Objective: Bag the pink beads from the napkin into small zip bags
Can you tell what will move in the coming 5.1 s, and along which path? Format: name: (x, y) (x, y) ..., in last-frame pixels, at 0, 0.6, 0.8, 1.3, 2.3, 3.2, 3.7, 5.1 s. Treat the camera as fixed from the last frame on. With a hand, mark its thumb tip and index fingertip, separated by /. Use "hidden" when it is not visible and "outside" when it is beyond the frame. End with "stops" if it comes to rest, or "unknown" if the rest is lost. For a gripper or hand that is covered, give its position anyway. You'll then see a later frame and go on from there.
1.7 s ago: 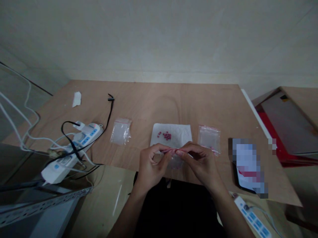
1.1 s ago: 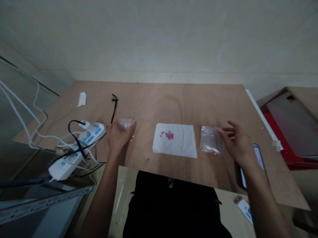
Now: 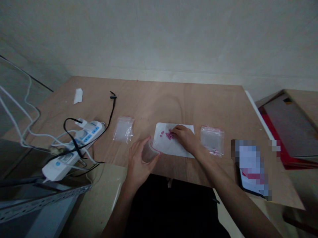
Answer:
small clear zip bag: (150, 151) (158, 148) (161, 148) (168, 150) (181, 162) (201, 150) (210, 140) (215, 141)
small clear zip bag: (123, 130) (123, 130) (123, 130) (123, 130) (123, 130) (123, 130) hidden (154, 154)
pink bead: (170, 132) (163, 141) (163, 143) hidden hidden hidden hidden hidden
left hand: (157, 152)/(151, 139) (166, 151)/(157, 135) (171, 150)/(162, 133) (164, 145)/(162, 143) (179, 157)/(178, 157) (145, 133)/(142, 133) unknown
right hand: (172, 133)/(168, 134) (165, 140)/(162, 140) (164, 144)/(159, 144) (174, 148)/(171, 148) (182, 154)/(181, 157) (208, 141)/(206, 138) (215, 130)/(214, 125) (175, 133)/(170, 132)

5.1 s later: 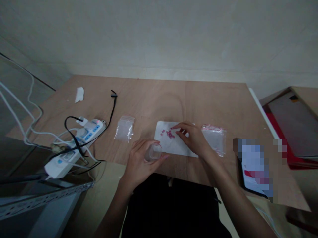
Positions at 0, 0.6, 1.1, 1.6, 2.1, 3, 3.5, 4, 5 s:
small clear zip bag: (154, 153) (151, 152) (161, 146) (168, 146) (171, 147) (170, 152) (180, 152) (212, 139) (213, 139)
small clear zip bag: (125, 128) (125, 128) (125, 128) (125, 128) (125, 128) (125, 128) (125, 128) (127, 123) (144, 150)
pink bead: hidden (168, 129) (158, 142) hidden hidden hidden hidden hidden hidden
left hand: (167, 156)/(160, 145) (163, 155)/(157, 146) (171, 151)/(162, 138) (159, 141)/(158, 141) (162, 140)/(162, 142) (168, 147)/(168, 148) (161, 143)/(163, 147) (136, 124)/(123, 120) (153, 151)/(146, 134)
right hand: (175, 132)/(170, 131) (171, 130)/(166, 132) (158, 150)/(154, 150) (175, 142)/(172, 140) (177, 142)/(177, 133) (171, 148)/(171, 148) (188, 143)/(186, 149) (215, 126)/(215, 133) (172, 136)/(168, 133)

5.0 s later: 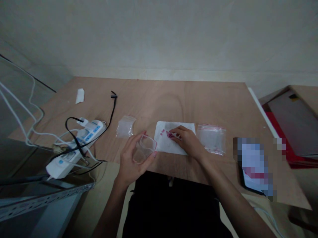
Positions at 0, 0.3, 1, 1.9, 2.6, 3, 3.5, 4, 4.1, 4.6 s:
small clear zip bag: (144, 149) (144, 150) (158, 149) (170, 155) (173, 160) (175, 157) (178, 157) (211, 139) stops
small clear zip bag: (126, 126) (126, 126) (126, 126) (126, 126) (126, 126) (126, 126) (126, 126) (128, 121) (130, 121) (159, 143)
pink bead: hidden (170, 134) (160, 143) (174, 161) hidden hidden hidden hidden hidden hidden
left hand: (153, 151)/(146, 133) (153, 151)/(147, 135) (169, 152)/(163, 134) (164, 149)/(163, 151) (173, 152)/(172, 154) (177, 152)/(177, 153) (172, 152)/(174, 154) (136, 122)/(123, 120) (137, 121)/(126, 119) (164, 148)/(158, 132)
right hand: (172, 136)/(168, 133) (173, 134)/(168, 135) (161, 144)/(156, 143) (180, 149)/(179, 146) (176, 152)/(176, 153) (179, 152)/(178, 156) (187, 150)/(187, 155) (217, 122)/(229, 116) (217, 123)/(228, 116) (174, 140)/(171, 138)

